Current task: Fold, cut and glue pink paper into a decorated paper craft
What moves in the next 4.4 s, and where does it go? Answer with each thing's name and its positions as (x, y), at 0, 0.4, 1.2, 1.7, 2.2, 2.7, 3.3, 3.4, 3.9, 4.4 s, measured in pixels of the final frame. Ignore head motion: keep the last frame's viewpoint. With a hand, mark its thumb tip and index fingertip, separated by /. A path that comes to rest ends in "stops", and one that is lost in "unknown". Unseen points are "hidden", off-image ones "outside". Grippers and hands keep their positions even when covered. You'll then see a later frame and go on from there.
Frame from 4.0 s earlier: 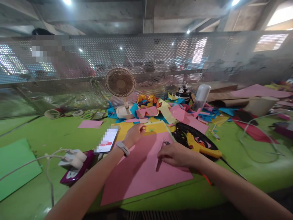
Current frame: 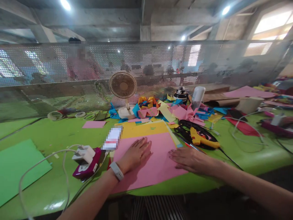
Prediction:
right hand: (179, 169)/(168, 159) (180, 172)/(169, 160) (173, 156)/(170, 157) (170, 149)/(169, 150) (154, 136)/(156, 137) (142, 138)/(143, 140) unknown

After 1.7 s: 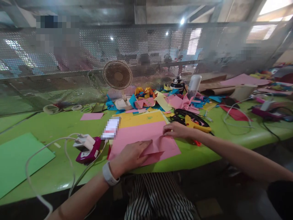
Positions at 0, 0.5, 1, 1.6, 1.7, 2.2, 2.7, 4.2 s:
left hand: (150, 155)/(153, 142) (165, 157)/(161, 145) (175, 136)/(178, 149) (168, 166)/(173, 168) (171, 179)/(172, 185) (170, 189)/(180, 186) (160, 168)/(159, 145) (145, 153)/(151, 144)
right hand: (164, 135)/(164, 136) (149, 123)/(151, 125) (137, 126)/(139, 128) unknown

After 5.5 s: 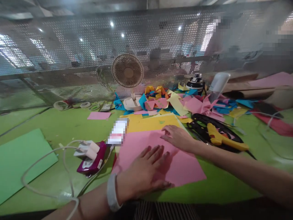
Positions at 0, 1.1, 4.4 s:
large pink paper sheet: (155, 160) (156, 153) (155, 148)
left hand: (171, 189)/(170, 153) (151, 167)/(161, 153) (146, 162)/(155, 152)

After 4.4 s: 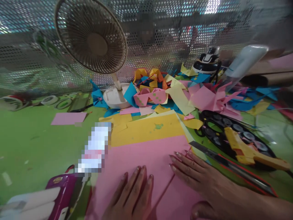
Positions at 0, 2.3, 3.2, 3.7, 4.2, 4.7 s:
large pink paper sheet: (151, 183) (152, 187) (152, 207) outside outside outside
right hand: (194, 219)/(173, 170) (187, 186)/(180, 148) (189, 186)/(181, 150) unknown

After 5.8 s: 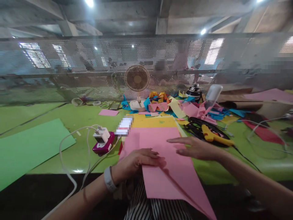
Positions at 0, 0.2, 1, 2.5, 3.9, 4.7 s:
large pink paper sheet: (163, 168) (160, 153) (155, 146) (148, 146) stops
left hand: (155, 170)/(162, 166) (146, 159)/(150, 159) (156, 151)/(160, 138) (160, 159)/(163, 149) stops
right hand: (180, 154)/(169, 144) (176, 162)/(166, 148) (171, 137)/(172, 127) (168, 159)/(161, 138) stops

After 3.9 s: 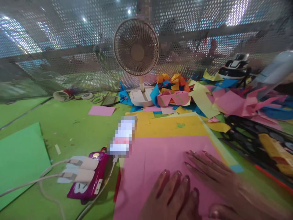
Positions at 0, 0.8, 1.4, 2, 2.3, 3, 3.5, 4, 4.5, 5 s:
large pink paper sheet: (167, 177) (166, 177) (170, 181) (178, 190) (175, 190) (189, 209) (183, 198) (190, 210) (192, 216) (185, 197)
left hand: (190, 215)/(196, 192) (191, 217)/(196, 192) outside/(199, 192) outside/(209, 201) outside/(211, 206) outside unknown
right hand: (207, 216)/(189, 166) (206, 214)/(189, 167) (207, 213)/(188, 165) (203, 185)/(194, 153) (204, 187)/(191, 162) (242, 207)/(225, 165) outside outside outside outside

